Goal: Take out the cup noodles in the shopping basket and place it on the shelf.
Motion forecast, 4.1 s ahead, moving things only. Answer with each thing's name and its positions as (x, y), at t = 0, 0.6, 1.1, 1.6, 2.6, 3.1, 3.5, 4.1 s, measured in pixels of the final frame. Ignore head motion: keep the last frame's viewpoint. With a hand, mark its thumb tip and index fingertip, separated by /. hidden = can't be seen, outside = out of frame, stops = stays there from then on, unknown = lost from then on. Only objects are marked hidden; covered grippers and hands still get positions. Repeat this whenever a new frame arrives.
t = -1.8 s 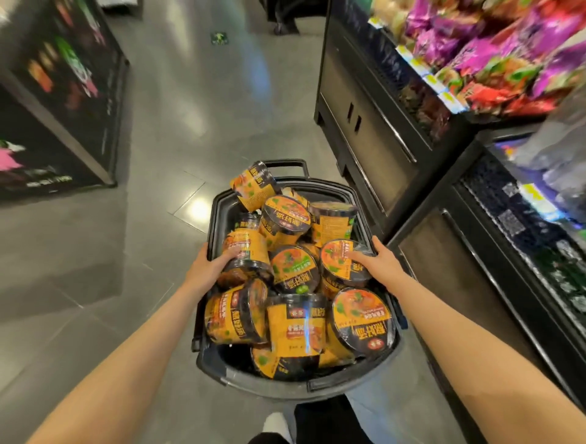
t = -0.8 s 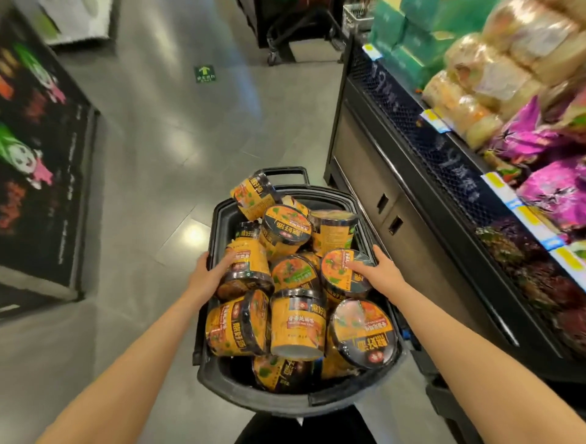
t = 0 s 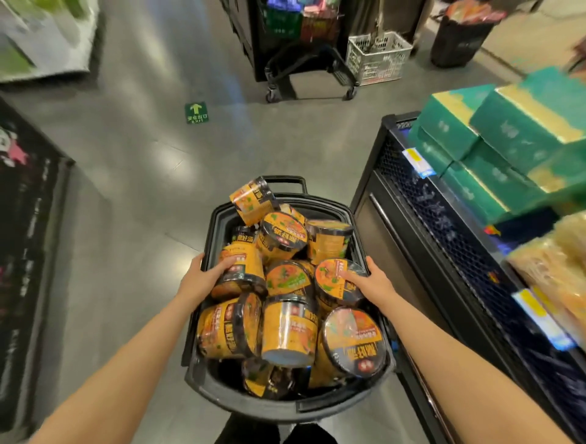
black shopping basket: (287, 300) (272, 178) (301, 127) (346, 96) (460, 95) (483, 107) (482, 134) (488, 133)
yellow cup noodles with black lid: (239, 269) (241, 139) (280, 90) (337, 57) (463, 61) (489, 78) (485, 109) (495, 105)
yellow cup noodles with black lid: (338, 283) (311, 165) (334, 114) (377, 89) (494, 90) (509, 109) (505, 138) (515, 130)
left hand: (235, 255)/(207, 252) (237, 121)/(220, 124) (282, 71)/(264, 79) (342, 38)/(326, 47) (471, 47)/(456, 54) (499, 68)/(484, 73) (493, 102)/(481, 103) (501, 100)/(491, 101)
right hand: (340, 268)/(368, 253) (312, 149)/(340, 155) (337, 101)/(360, 110) (381, 77)/(400, 89) (503, 80)/(521, 95) (517, 101)/(534, 116) (510, 132)/(528, 144) (518, 126)/(535, 133)

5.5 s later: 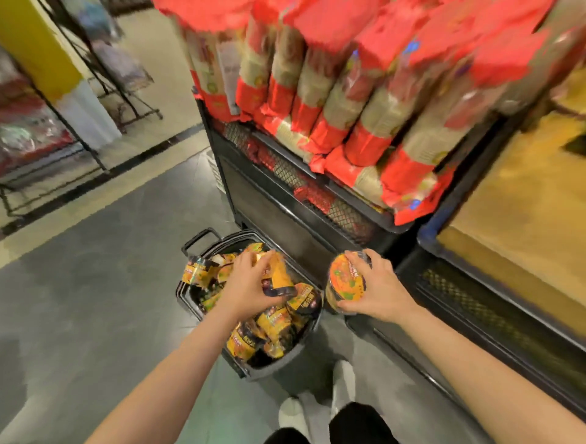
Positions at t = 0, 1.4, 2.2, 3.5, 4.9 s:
yellow cup noodles with black lid: (276, 274) (554, 161) (522, 140) outside outside
yellow cup noodles with black lid: (348, 280) outside (582, 137) outside outside
left hand: (291, 294)/(273, 249) outside/(558, 125) (569, 155)/(517, 110) outside outside
right hand: (338, 303)/(347, 251) outside (561, 130)/(579, 115) outside outside

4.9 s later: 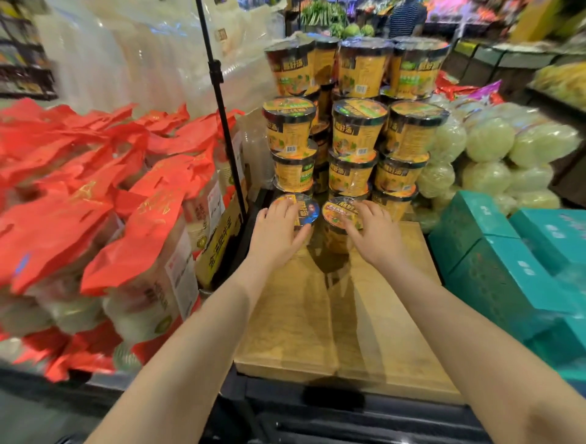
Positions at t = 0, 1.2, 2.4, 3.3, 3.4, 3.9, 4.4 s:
left hand: (306, 223)/(296, 205) outside outside outside outside outside outside
right hand: (347, 218)/(357, 201) outside outside outside outside outside outside

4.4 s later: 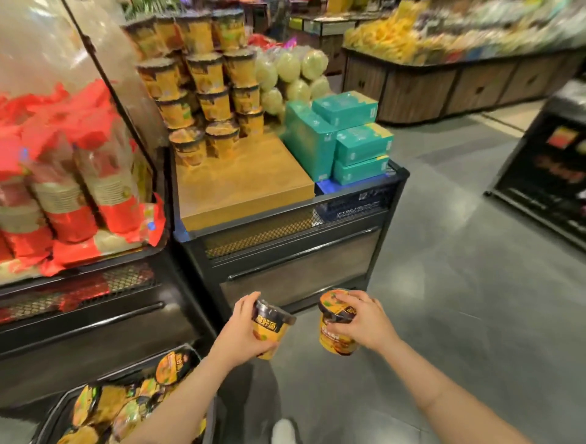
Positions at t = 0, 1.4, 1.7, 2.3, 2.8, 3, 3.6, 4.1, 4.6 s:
yellow cup noodles with black lid: (269, 328) (225, 146) (221, 149) (230, 156) (214, 159) (197, 156) stops
yellow cup noodles with black lid: (338, 321) (259, 127) stops
left hand: (280, 344)/(259, 291) (239, 156)/(205, 133) (234, 157)/(201, 134) (242, 164)/(212, 138) (203, 195)/(183, 191) (200, 195)/(185, 191) (199, 199)/(184, 191) (197, 190)/(182, 191) (218, 236)/(200, 235)
right hand: (327, 327)/(334, 296) (255, 128)/(256, 113) (251, 134)/(254, 120) (229, 153)/(224, 145) (210, 157)/(209, 144) (195, 161)/(195, 145) (193, 169)/(191, 149) (205, 159)/(201, 145) (240, 210)/(232, 196)

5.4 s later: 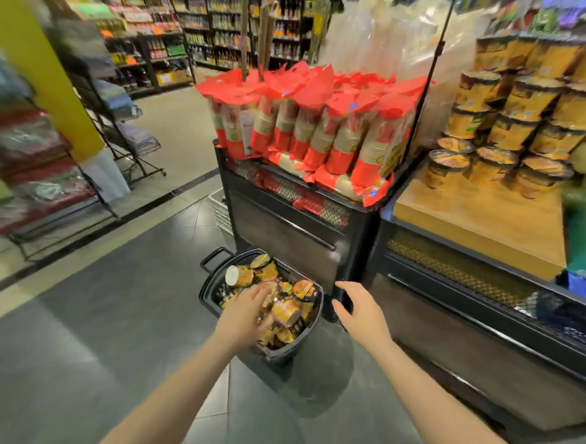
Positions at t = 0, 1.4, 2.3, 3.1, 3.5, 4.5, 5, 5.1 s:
yellow cup noodles with black lid: hidden (261, 310) (255, 278) (310, 278) (385, 306) (448, 188) (430, 178) (431, 179)
yellow cup noodles with black lid: (286, 312) (280, 300) (281, 275) (349, 321) (465, 370) (531, 207) (492, 178) (486, 178)
left hand: (275, 311)/(272, 289) (266, 315)/(253, 295) (254, 288)/(255, 263) (304, 296)/(321, 255) (388, 330)/(391, 272) (457, 204)/(440, 165) (441, 193)/(413, 158) (444, 192)/(413, 157)
right hand: (334, 299)/(335, 281) (275, 307)/(287, 295) (269, 282)/(297, 265) (329, 316)/(388, 318) (440, 365)/(516, 363) (511, 212)/(561, 193) (478, 189)/(511, 167) (472, 189)/(504, 172)

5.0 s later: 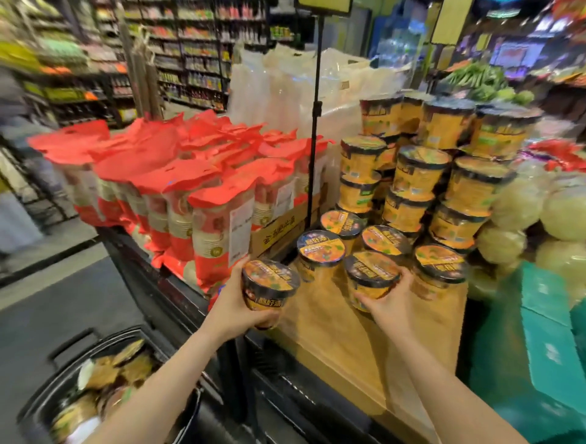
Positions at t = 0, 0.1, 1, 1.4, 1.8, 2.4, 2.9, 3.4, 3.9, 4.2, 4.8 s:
yellow cup noodles with black lid: (269, 290) (267, 292) (347, 335) (401, 356) (421, 310) (421, 305) (422, 309) (422, 309) (422, 309) (422, 309) hidden
left hand: (281, 315)/(254, 256) (281, 316)/(252, 256) (350, 368)/(337, 289) (335, 324)/(333, 309) (329, 330)/(327, 317) (327, 331)/(326, 319) (317, 355)/(318, 329) outside outside outside outside
right hand: (352, 294)/(393, 265) (348, 294)/(388, 269) (336, 347)/(367, 314) (396, 360)/(432, 343) (403, 315)/(449, 300) (401, 315)/(453, 301) (389, 363)/(420, 342) outside outside outside outside/(5, 424)

